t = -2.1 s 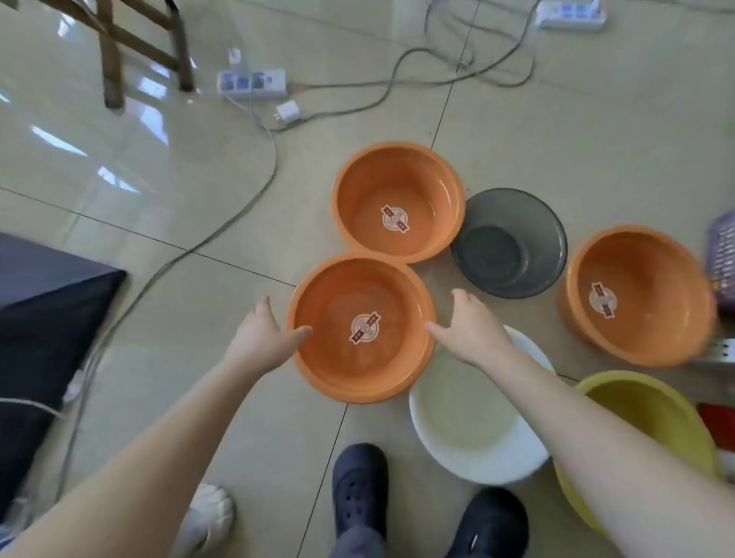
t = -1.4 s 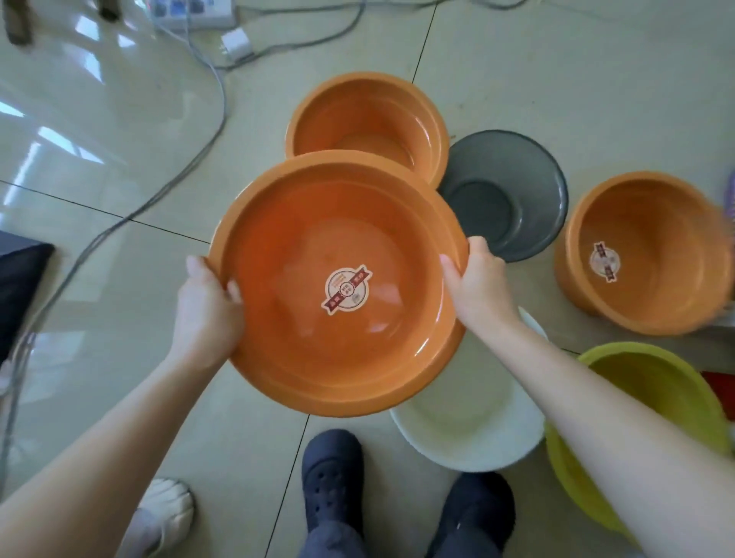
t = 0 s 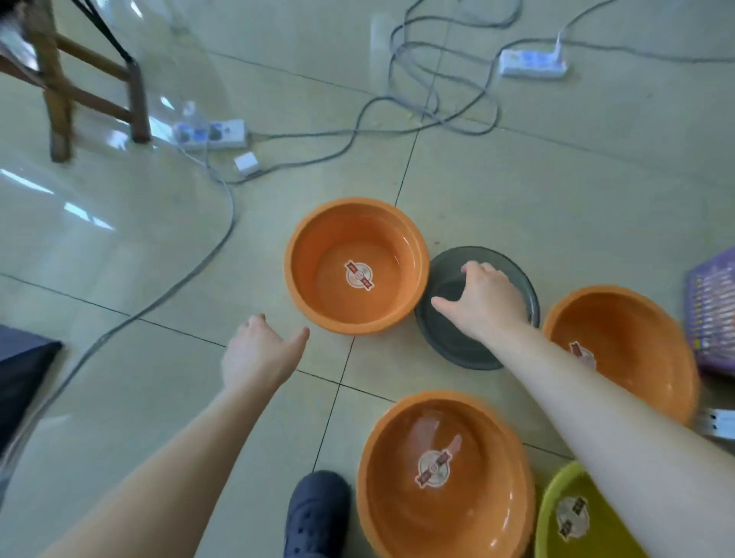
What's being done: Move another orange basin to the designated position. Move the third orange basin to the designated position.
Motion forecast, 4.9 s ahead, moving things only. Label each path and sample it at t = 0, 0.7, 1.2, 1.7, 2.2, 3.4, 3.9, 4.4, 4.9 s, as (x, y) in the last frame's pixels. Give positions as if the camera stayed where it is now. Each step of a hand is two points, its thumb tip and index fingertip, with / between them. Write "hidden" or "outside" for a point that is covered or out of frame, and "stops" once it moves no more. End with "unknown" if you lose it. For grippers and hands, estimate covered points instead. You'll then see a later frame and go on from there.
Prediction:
orange basin: (357, 266) (349, 266) (415, 359) (443, 504) (449, 499) (449, 499) hidden hidden hidden
orange basin: (622, 351) (622, 351) (622, 351) (622, 351) (622, 351) (617, 373) (452, 517) (441, 501) (471, 507)
left hand: (303, 324)/(257, 314) (282, 279)/(269, 276) (297, 363)/(284, 360) (355, 479)/(352, 478) (443, 450)/(403, 402) (514, 368)/(501, 360) (355, 487)/(347, 485) (369, 500)/(341, 465) outside/(577, 479)
right hand: (433, 294)/(464, 271) (418, 241)/(423, 234) (532, 324)/(554, 312) (531, 490)/(546, 484) (579, 461)/(608, 449) (730, 400)/outside (536, 539)/(551, 529) (510, 520)/(540, 495) outside

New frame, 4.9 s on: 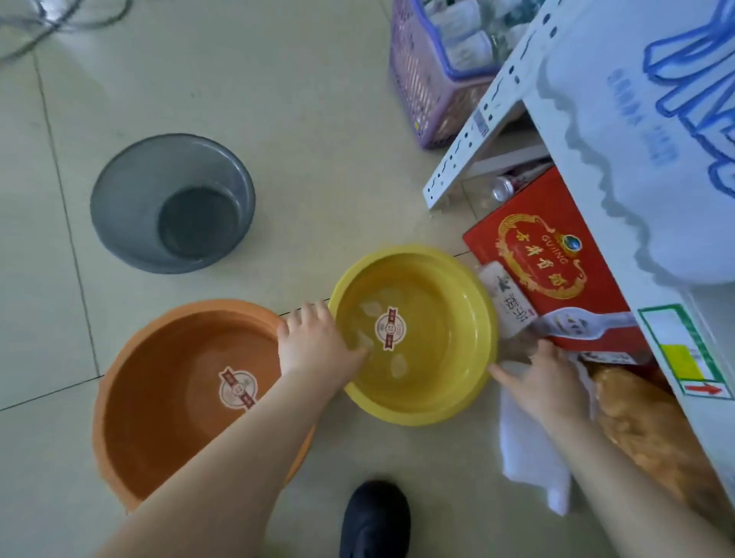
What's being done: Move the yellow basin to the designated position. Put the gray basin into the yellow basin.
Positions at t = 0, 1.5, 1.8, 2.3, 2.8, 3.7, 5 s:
yellow basin: (412, 335) (268, 400) (276, 396) (290, 408) (290, 408) (290, 408) (284, 391)
translucent gray basin: (172, 204) (172, 204) (172, 204) (172, 204) (184, 209) (160, 391) (225, 403)
left hand: (371, 338)/(318, 298) (96, 446)/(88, 435) (115, 441)/(100, 445) outside (132, 226)/(96, 240) (13, 448)/outside (154, 443)/(128, 450)
right hand: (481, 370)/(535, 354) (302, 366)/(322, 350) (300, 363)/(320, 356) (154, 168)/(225, 146) (229, 188)/(255, 183) (245, 331)/(272, 321) (282, 381)/(314, 369)

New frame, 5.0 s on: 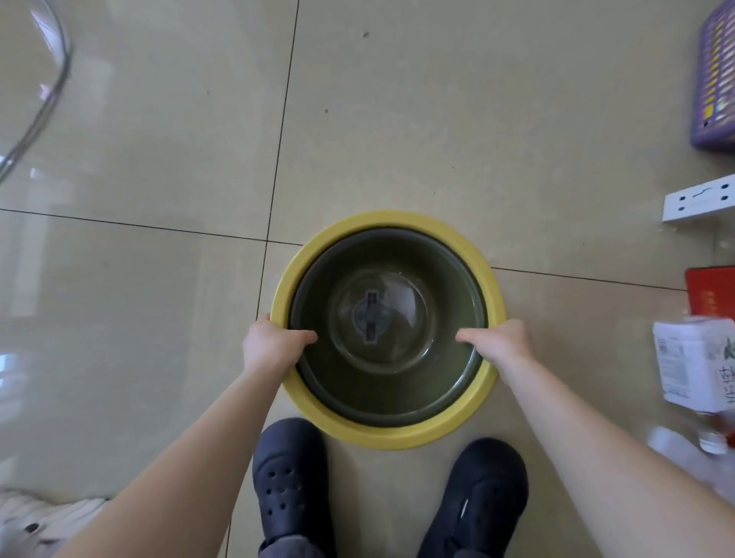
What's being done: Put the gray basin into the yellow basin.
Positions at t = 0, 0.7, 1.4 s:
yellow basin: (387, 330) (511, 270) (560, 222)
translucent gray basin: (387, 326) outside (734, 104)
left hand: (318, 331)/(287, 324) (557, 52)/(477, 24) (658, 36)/(621, 20)
right hand: (456, 335)/(484, 337) outside outside

